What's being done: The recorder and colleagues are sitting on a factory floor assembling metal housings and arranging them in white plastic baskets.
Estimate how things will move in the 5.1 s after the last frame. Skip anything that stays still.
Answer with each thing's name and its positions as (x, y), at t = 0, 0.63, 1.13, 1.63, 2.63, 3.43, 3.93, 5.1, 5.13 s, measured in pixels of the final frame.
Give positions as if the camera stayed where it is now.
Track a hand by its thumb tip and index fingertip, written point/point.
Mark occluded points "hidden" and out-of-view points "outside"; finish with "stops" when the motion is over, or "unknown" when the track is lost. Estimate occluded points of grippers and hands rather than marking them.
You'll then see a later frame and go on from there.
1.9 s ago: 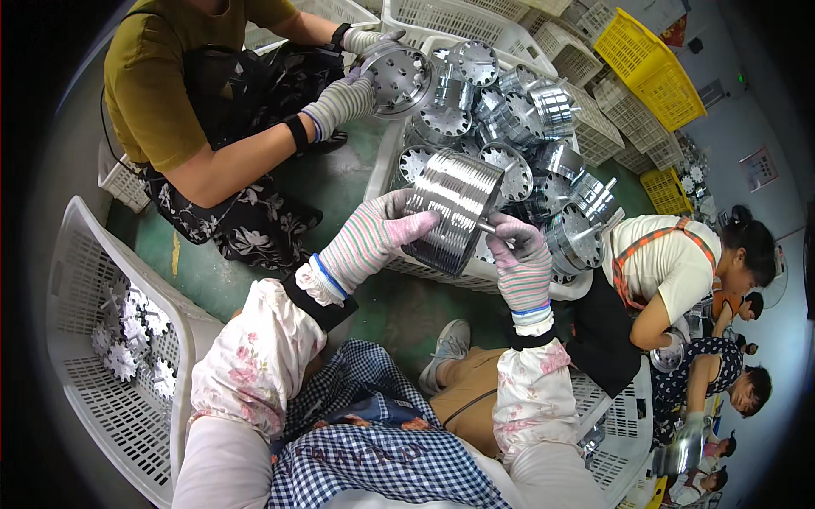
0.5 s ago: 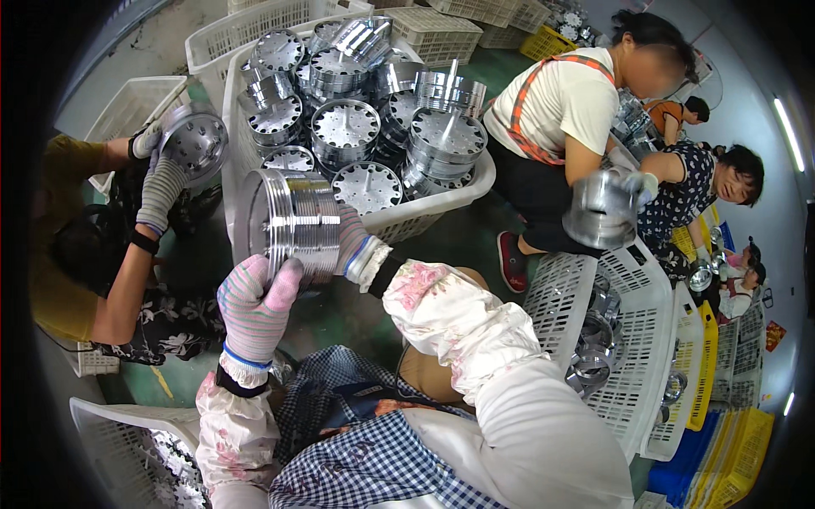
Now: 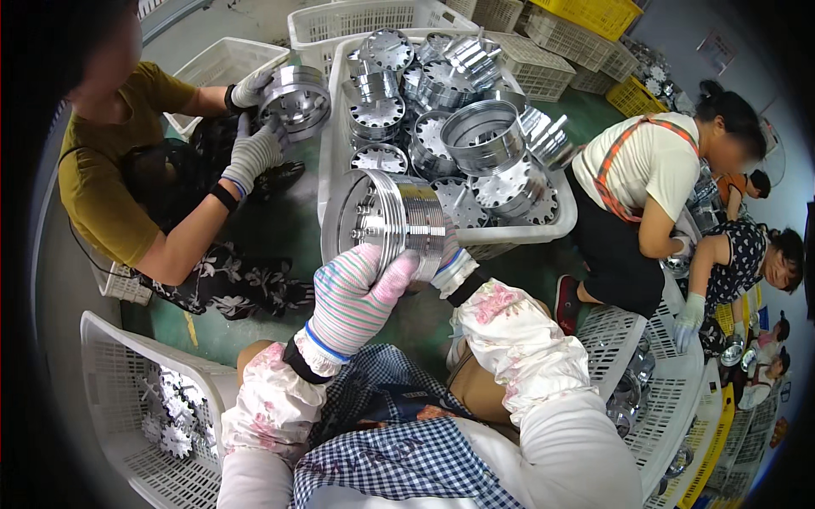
ribbed metal housing with toothed core: (388, 229) (386, 257) (417, 282) (408, 321) (403, 294) (417, 269) (389, 230) (364, 196) (371, 199)
left hand: (406, 257)/(396, 271) (362, 235)/(343, 179) (363, 266)/(377, 226) (389, 306)/(412, 266) (380, 275)/(390, 223) (359, 259)/(360, 224) (408, 270)/(373, 287) (334, 194)/(341, 211) (346, 203)/(348, 218)
right hand: (411, 210)/(380, 206) (405, 218)/(392, 217) (407, 245)/(411, 236) (408, 260)/(394, 265) (417, 262)/(406, 255) (410, 258)/(399, 236) (392, 251)/(374, 227) (386, 216)/(390, 215) (394, 207)/(395, 210)

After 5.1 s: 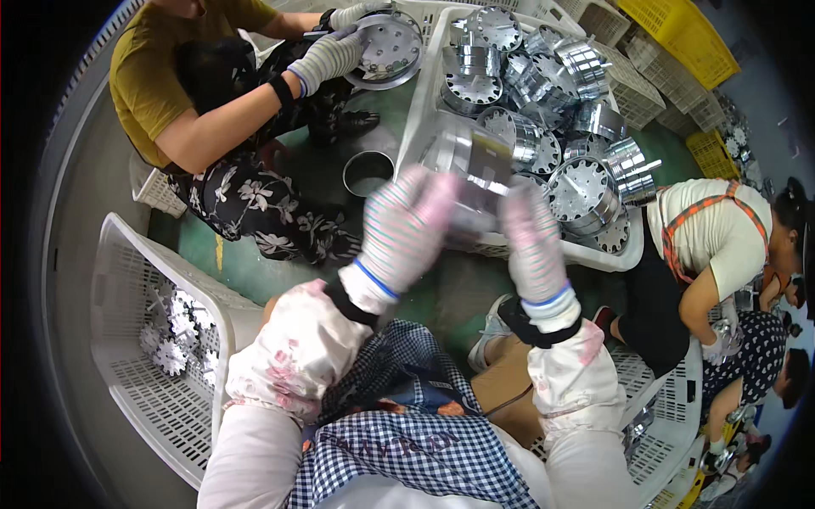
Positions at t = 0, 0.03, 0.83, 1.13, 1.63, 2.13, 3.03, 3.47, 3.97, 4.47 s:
ribbed metal housing with toothed core: (467, 178) (474, 184) (455, 183) (432, 181) (449, 176) (457, 185) (457, 179) (543, 170) (490, 170) (449, 170)
stack of metal rings: hidden hidden hidden hidden hidden hidden (385, 150) (445, 239) (462, 263) (450, 282)
left hand: (437, 166)/(436, 186) (448, 180)/(442, 195) (456, 196)/(447, 204) (386, 140)/(410, 158) (429, 170)/(433, 188) (456, 202)/(451, 211) (333, 118)/(350, 145) (446, 196)/(444, 180) (486, 242)/(471, 213) (452, 193)/(449, 193)
right hand: (486, 208)/(486, 207) (497, 202)/(492, 203) (493, 207)/(487, 205) (428, 252)/(455, 234) (457, 225)/(463, 212) (490, 213)/(483, 208) (465, 252)/(475, 240) (554, 191)/(548, 174) (523, 210)/(511, 189) (477, 293)/(488, 224)

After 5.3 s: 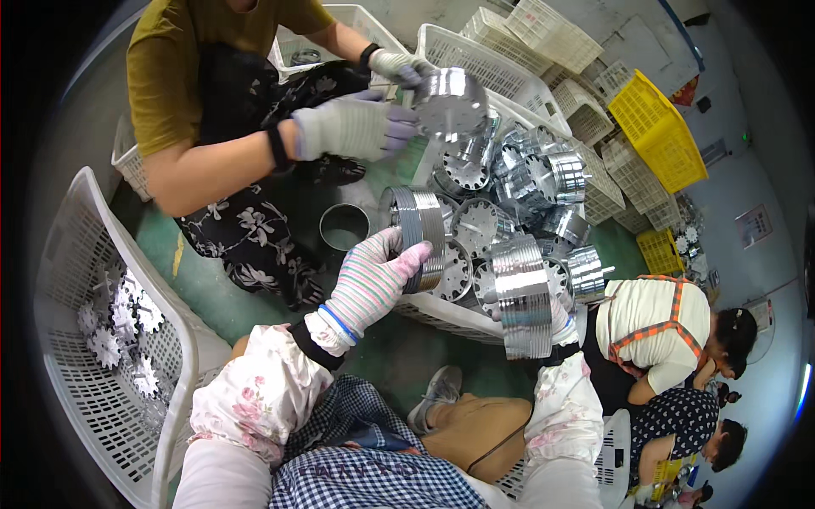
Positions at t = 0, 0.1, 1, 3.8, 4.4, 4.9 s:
ribbed metal housing with toothed core: (415, 237) (416, 238) (464, 282) (504, 336) (611, 422) (495, 440)
stack of metal rings: hidden hidden hidden (430, 288) (590, 376) hidden
left hand: (426, 243)/(428, 243) (426, 246)/(428, 246) (472, 352)/(464, 330) (402, 279)/(411, 274) (443, 282)/(440, 272) (461, 324)/(462, 311)
right hand: (538, 278)/(504, 272) (542, 289)/(500, 277) (490, 281)/(463, 271) (497, 330)/(487, 310) (556, 464)/(577, 458) unknown

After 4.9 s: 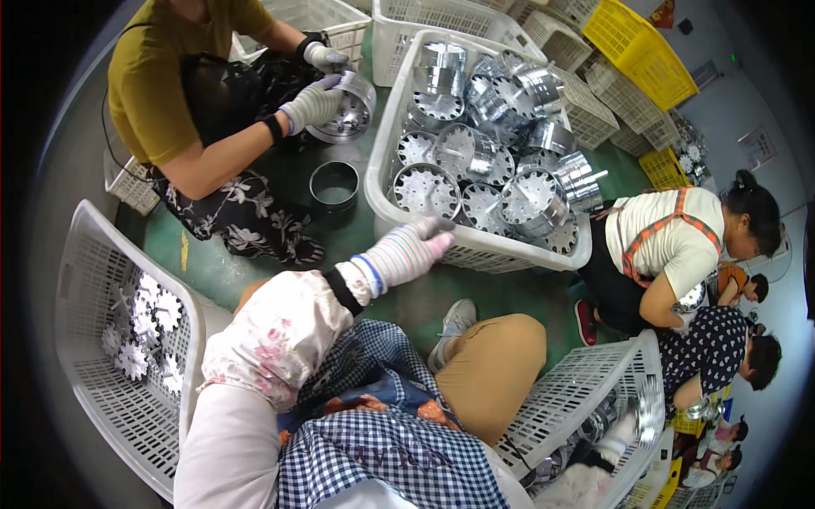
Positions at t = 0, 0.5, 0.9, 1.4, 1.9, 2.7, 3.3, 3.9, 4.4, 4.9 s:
ribbed metal housing with toothed core: (493, 349) (156, 297) hidden hidden hidden hidden hidden hidden hidden hidden
ribbed metal housing with toothed core: (532, 201) (532, 201) (532, 201) (526, 191) (463, 201) (455, 219) (450, 219) (459, 201) (443, 184) (407, 184)
left hand: (448, 238)/(449, 228) (458, 280)/(456, 267) (451, 267)/(449, 253) (461, 235)/(453, 188) (454, 225)/(445, 240) (437, 237)/(421, 235) (437, 235)/(419, 235) (445, 217)/(432, 210) (409, 168)/(411, 178) (365, 143)/(385, 157)

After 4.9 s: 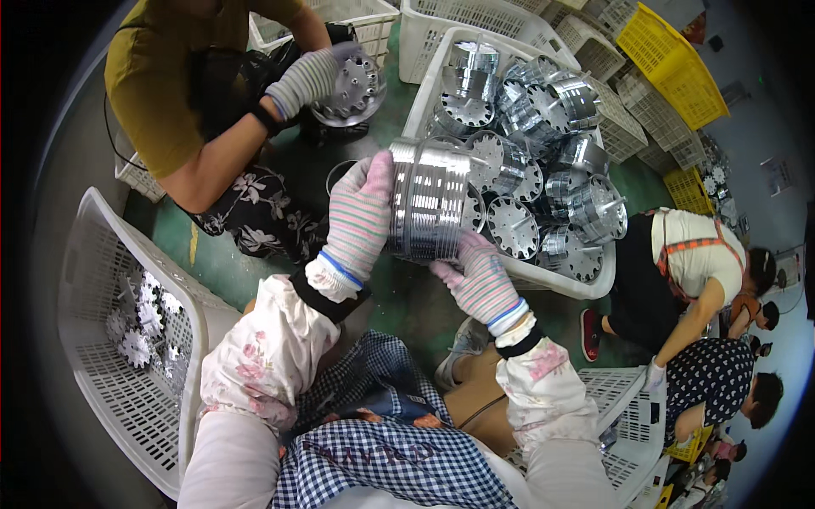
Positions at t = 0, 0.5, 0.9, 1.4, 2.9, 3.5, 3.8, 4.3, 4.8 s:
ribbed metal housing with toothed core: (428, 201) (455, 207) (439, 209) (398, 184) (463, 231) (453, 210) (451, 209) (450, 207) (464, 222)
stack of metal rings: hidden hidden (487, 210) (486, 269) hidden hidden hidden hidden hidden
left hand: (383, 152)/(405, 169) (429, 189)/(427, 208) (414, 178)/(426, 191) (369, 143)/(395, 155) (450, 242)/(430, 232) (432, 196)/(406, 166) (424, 194)/(400, 165) (422, 192)/(403, 172) (422, 233)/(420, 215)
right hand: (445, 248)/(439, 237) (491, 226)/(477, 221) (465, 245)/(464, 222) (520, 222)/(501, 232) (523, 184)/(502, 204) (494, 199)/(489, 182) (489, 201)/(488, 188) (495, 199)/(485, 184) (522, 197)/(485, 187)

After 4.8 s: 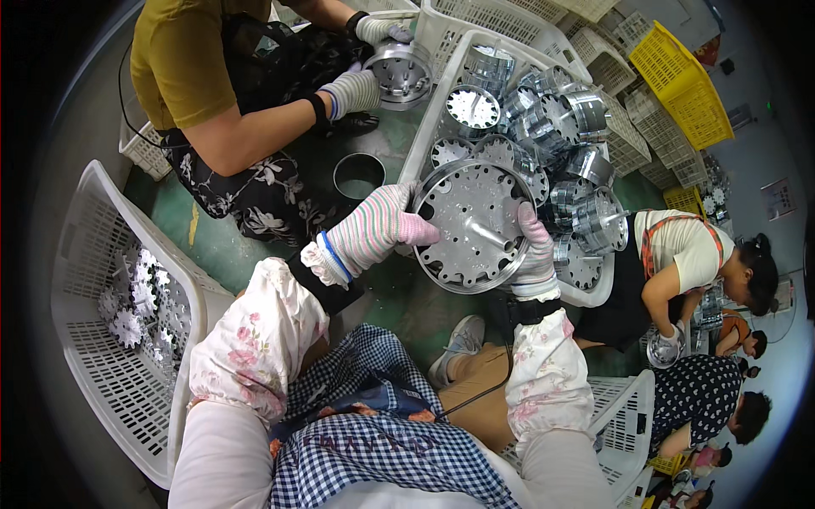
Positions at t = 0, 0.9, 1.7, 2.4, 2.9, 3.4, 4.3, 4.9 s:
ribbed metal housing with toothed core: (474, 225) (458, 212) (467, 234) (321, 184) (155, 304) hidden hidden hidden
stack of metal rings: hidden hidden hidden (549, 207) (558, 213) (653, 397) hidden hidden
ribbed metal housing with toothed core: (599, 219) (599, 219) (599, 219) (599, 219) (599, 219) (599, 219) (598, 222) (510, 211)
left hand: (435, 233)/(432, 215) (448, 249)/(437, 230) (460, 247)/(445, 242) (312, 226)/(321, 221) (131, 277)/(148, 259) (460, 252)/(456, 199) (464, 218)/(466, 210) (507, 258)/(491, 234)
right hand: (531, 205)/(495, 192) (459, 210)/(496, 173) (513, 192)/(502, 187) (608, 204)/(590, 209) (605, 219)/(591, 208) (655, 405)/(655, 394) (628, 215)/(631, 221) (555, 204)/(539, 201)

